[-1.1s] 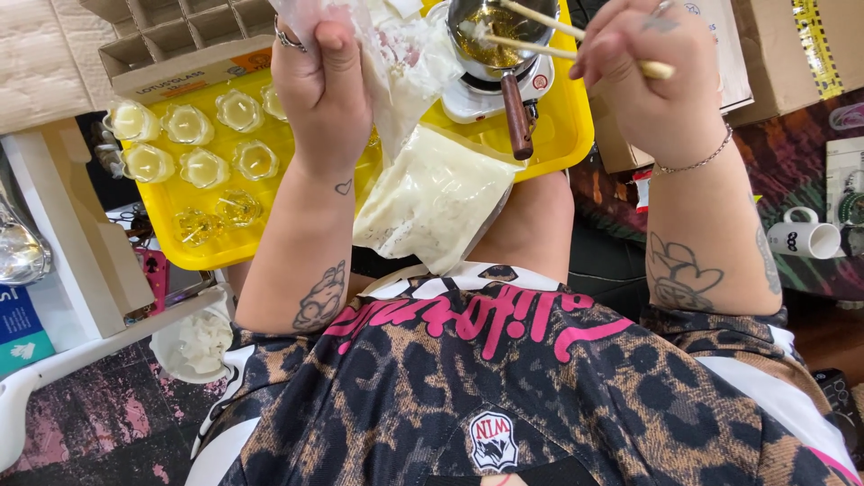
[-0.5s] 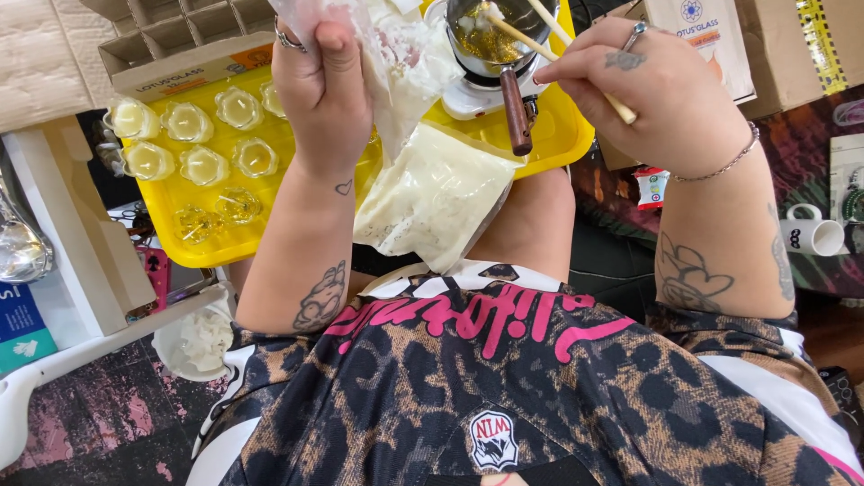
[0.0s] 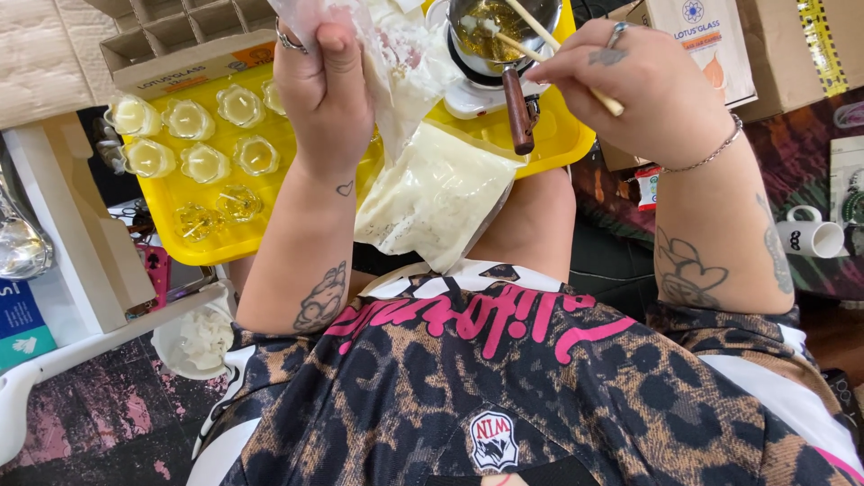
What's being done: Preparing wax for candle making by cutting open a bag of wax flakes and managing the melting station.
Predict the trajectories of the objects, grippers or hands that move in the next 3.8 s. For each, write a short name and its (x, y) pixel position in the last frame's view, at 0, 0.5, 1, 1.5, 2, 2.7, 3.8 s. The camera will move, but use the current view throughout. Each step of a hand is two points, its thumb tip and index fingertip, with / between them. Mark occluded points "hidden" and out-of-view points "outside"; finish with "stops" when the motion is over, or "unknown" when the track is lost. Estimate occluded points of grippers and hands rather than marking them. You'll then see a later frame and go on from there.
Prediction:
pair of wooden chopsticks: (553, 54) (579, 36) (585, 35) (565, 35) (569, 50) (570, 35) (642, 24)
left hand: (337, 38)/(341, 1) (333, 39)/(339, 5) (336, 41)/outside (338, 42)/outside (339, 43)/(347, 11) (340, 43)/(344, 5) (350, 48)/(364, 21)
right hand: (568, 82)/(544, 77) (584, 40)/(574, 25) (580, 44)/(582, 20) (572, 48)/(555, 42) (550, 51)/(543, 29) (560, 30)/(554, 18) outside

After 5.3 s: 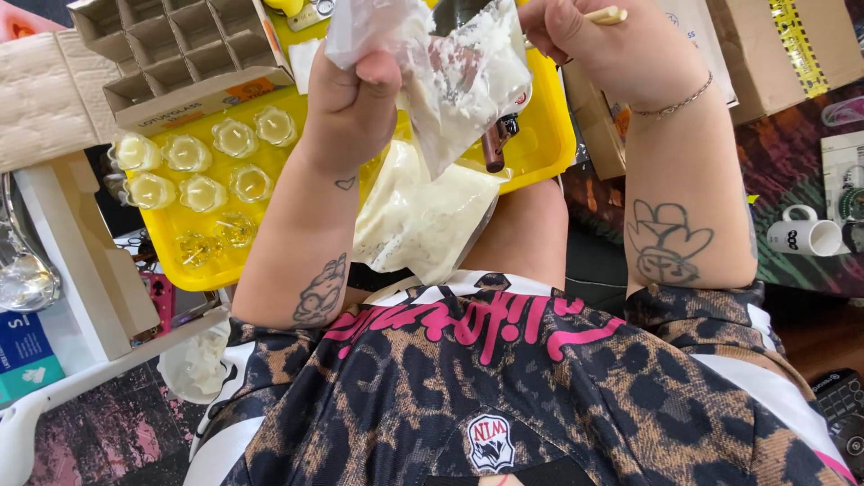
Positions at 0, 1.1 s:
cut-open clear plastic bag with wax residue: (452, 74) (475, 81)
left hand: (386, 75)/(403, 28) (380, 146)/(406, 129)
right hand: (557, 20)/(519, 36) (538, 15)/outside

